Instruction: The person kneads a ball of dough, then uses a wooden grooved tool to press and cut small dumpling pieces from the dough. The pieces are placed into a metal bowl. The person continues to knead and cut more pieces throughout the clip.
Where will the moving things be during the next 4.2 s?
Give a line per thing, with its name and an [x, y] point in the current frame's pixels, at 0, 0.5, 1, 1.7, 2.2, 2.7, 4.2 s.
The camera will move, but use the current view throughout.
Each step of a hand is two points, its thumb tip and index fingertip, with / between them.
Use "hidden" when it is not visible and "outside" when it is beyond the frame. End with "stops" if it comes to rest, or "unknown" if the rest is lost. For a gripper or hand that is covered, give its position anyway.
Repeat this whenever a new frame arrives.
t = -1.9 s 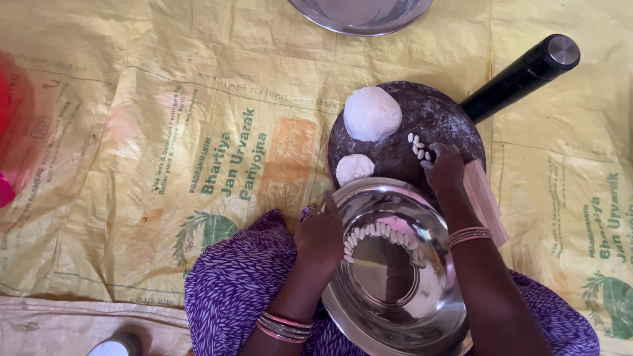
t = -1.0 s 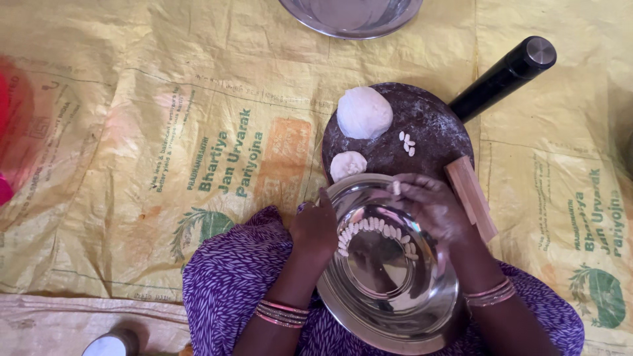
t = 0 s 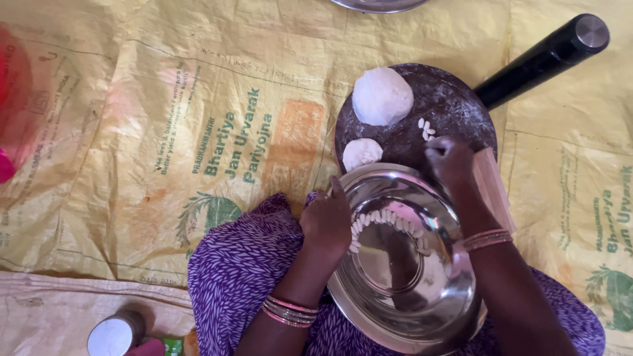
cluster of small dough pellets: [428, 133] [424, 136] [454, 153] hidden hidden hidden [384, 263]
right hand: [427, 150]/[431, 144] [418, 143]/[428, 133] [460, 151]/[455, 147] [377, 240]/[372, 231] [369, 257]/[356, 242] [375, 260]/[356, 238] [387, 267]/[366, 236]

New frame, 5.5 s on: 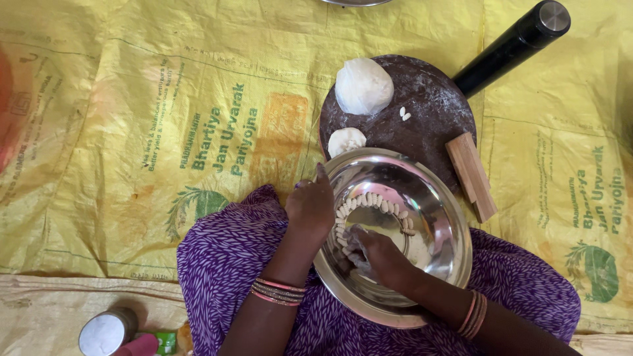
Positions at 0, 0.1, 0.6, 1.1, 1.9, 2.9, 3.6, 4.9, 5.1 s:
pair of small dough pellets: [405, 114] [405, 114] [405, 114] [403, 118] [370, 233] [356, 248] [353, 255] [356, 264] [354, 261]
right hand: [353, 261]/[348, 232] [354, 259]/[349, 232] [408, 144]/[413, 140] [402, 129]/[397, 118] [381, 234]/[381, 229] [368, 251]/[362, 240] [364, 252]/[365, 240] [363, 265]/[361, 258] [363, 265]/[362, 257]

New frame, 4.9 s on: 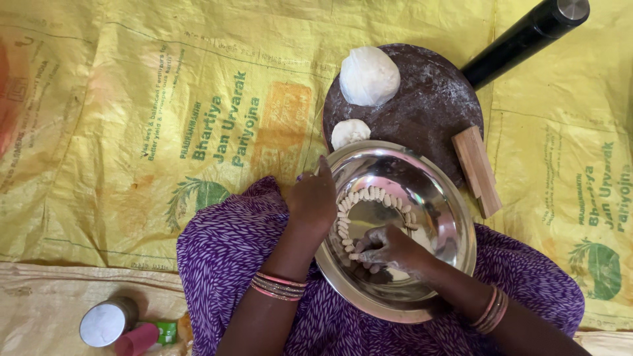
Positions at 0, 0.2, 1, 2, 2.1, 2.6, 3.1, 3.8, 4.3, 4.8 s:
steel bowl with dough pieces: [394, 231] [394, 232] [387, 228] [381, 144] [373, 132] [282, 105] [272, 108] [260, 102] stops
pair of small dough pellets: [354, 256] [353, 254] [354, 249] [373, 197] [371, 187] [310, 148] [303, 137] [293, 130] stops
left hand: [323, 192]/[318, 154] [324, 194]/[318, 155] [325, 197]/[321, 186] [325, 193]/[312, 170] [324, 192]/[307, 168] [290, 167]/[255, 156] [294, 162]/[276, 156] [361, 212]/[356, 211] [353, 182]/[367, 146] [352, 174]/[346, 135]
right hand: [361, 258]/[360, 251] [362, 257]/[361, 249] [453, 212]/[458, 202] [529, 246]/[533, 240] [539, 266]/[547, 258] [536, 298]/[545, 291] [503, 266]/[509, 259] [461, 240]/[464, 232] [406, 196]/[407, 179] [364, 140]/[370, 117]

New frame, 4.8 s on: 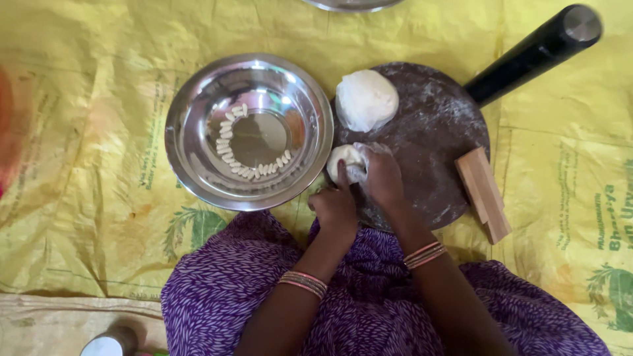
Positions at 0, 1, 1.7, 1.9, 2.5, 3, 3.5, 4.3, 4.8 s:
small dough ball: [345, 164] [347, 171] [350, 179] [342, 178] [347, 179] [388, 194] [385, 187] [395, 204] [402, 242]
left hand: [343, 200]/[336, 161] [345, 195]/[339, 180] [337, 221]/[344, 188] [339, 214]/[344, 187] [336, 221]/[343, 187] [358, 213]/[382, 196] [366, 214]/[374, 194] [367, 229]/[377, 215] [404, 258]/[409, 227]
right hand: [352, 168]/[358, 144] [362, 206]/[356, 189] [365, 191]/[367, 177] [343, 177]/[337, 162] [356, 185]/[347, 172] [414, 207]/[410, 199] [393, 196]/[386, 181] [408, 217]/[402, 198] [409, 248]/[424, 243]

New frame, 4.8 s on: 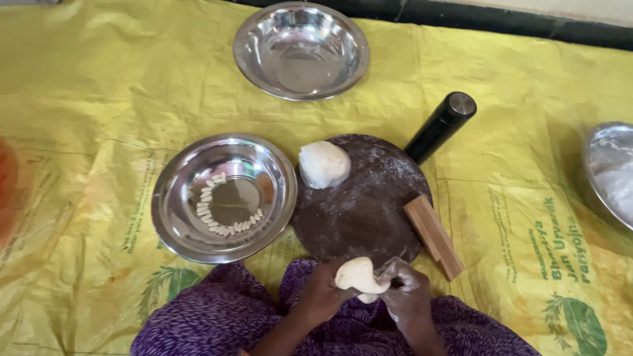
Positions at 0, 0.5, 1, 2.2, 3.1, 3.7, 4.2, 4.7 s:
small dough ball: [361, 278] [335, 243] [369, 251] [333, 255] [344, 245] [391, 257] [379, 261] [389, 279]
left hand: [360, 291]/[363, 263] [335, 247]/[338, 237] [350, 270]/[357, 262] [320, 233]/[340, 231] [321, 239]/[337, 233] [347, 259]/[374, 254] [342, 249]/[353, 240] [344, 249]/[353, 240]
right hand: [364, 282]/[377, 276] [370, 277]/[375, 237] [355, 261]/[366, 230] [426, 256]/[371, 246] [347, 277]/[357, 240] [393, 247]/[396, 238] [389, 242]/[384, 238] [381, 265]/[412, 267]

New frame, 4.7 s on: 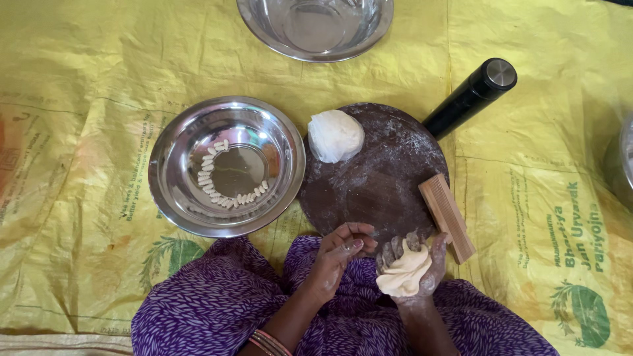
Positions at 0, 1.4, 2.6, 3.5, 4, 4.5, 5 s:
small dough ball: [405, 270] [340, 248] [390, 224] [363, 254] [350, 252] [373, 254] [383, 257]
left hand: [360, 240]/[370, 230] [346, 230]/[349, 219] [360, 257]/[385, 248] [382, 288]/[361, 213] [362, 240]/[361, 235] [388, 277]/[368, 206] [366, 251]/[356, 207]
right hand: [397, 256]/[429, 259] [354, 271]/[361, 255] [395, 240]/[406, 211] [371, 247]/[374, 240] [366, 258]/[358, 238] [385, 233]/[364, 222] [414, 227]/[388, 228]

